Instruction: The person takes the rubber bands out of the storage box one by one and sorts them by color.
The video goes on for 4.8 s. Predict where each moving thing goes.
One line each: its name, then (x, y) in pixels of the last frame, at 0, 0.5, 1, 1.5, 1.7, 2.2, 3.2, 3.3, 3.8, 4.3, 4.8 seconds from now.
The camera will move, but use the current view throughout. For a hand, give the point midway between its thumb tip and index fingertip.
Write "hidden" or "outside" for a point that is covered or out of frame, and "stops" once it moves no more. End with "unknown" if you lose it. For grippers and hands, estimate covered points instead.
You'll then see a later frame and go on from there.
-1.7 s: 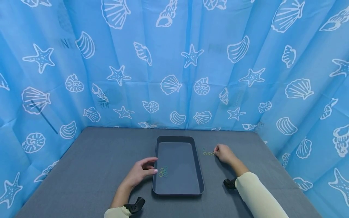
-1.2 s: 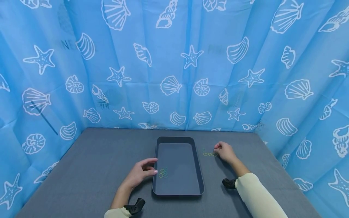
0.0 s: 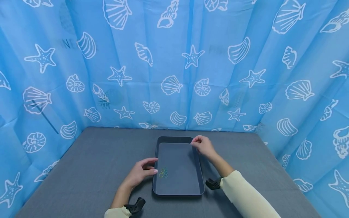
green rubber band: (165, 170) (165, 170) (165, 170) (165, 170) (165, 170) (165, 170) (165, 168) (165, 166) (171, 156) (184, 151) (196, 149)
right hand: (196, 143) (185, 148) (174, 156) (168, 164) (167, 165) (167, 167) (169, 166) (169, 165) (175, 155) (188, 149) (199, 147)

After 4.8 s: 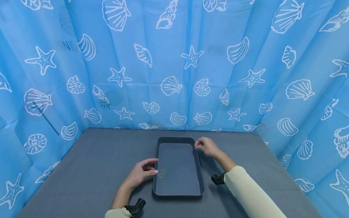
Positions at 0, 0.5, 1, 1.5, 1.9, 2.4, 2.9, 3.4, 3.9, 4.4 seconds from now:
green rubber band: (196, 150) (204, 149) (208, 150) stops
right hand: (199, 147) (209, 147) (212, 148) (212, 150) (212, 148) (207, 145) (196, 145) (184, 151) (175, 162) (169, 169)

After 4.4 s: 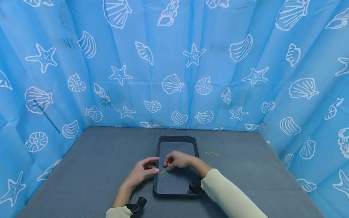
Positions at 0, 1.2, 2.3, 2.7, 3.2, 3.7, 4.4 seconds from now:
green rubber band: (166, 173) (166, 173) (171, 163) (180, 151) (192, 142) (202, 143) (213, 148)
right hand: (170, 168) (170, 172) (175, 161) (183, 149) (195, 139) (206, 141) (216, 147)

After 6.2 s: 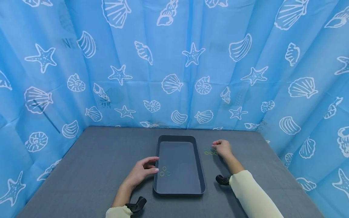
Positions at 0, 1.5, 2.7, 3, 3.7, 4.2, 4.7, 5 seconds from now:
yellow rubber band: (164, 168) (164, 168) (164, 168) (164, 169) (164, 168) (166, 164) (174, 154) (182, 149)
right hand: (217, 146) (174, 155) (166, 166) (167, 168) (168, 168) (169, 161) (177, 152) (185, 147)

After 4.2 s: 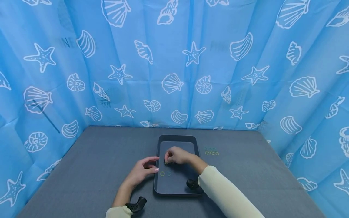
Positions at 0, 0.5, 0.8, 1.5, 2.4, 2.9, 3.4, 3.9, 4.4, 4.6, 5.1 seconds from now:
yellow rubber band: (166, 163) (174, 154) (182, 149) (199, 145) (215, 151) (221, 153) stops
right hand: (169, 161) (177, 152) (185, 147) (203, 143) (218, 150) (224, 153) (225, 153) (224, 151) (222, 149) (219, 149) (209, 148)

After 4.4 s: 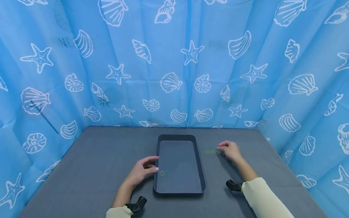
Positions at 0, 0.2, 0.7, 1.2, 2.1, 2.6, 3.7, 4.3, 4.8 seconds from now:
right hand: (222, 148) (218, 148) (209, 147) (191, 151) (168, 164) (164, 168) (166, 172) (166, 171) (167, 167)

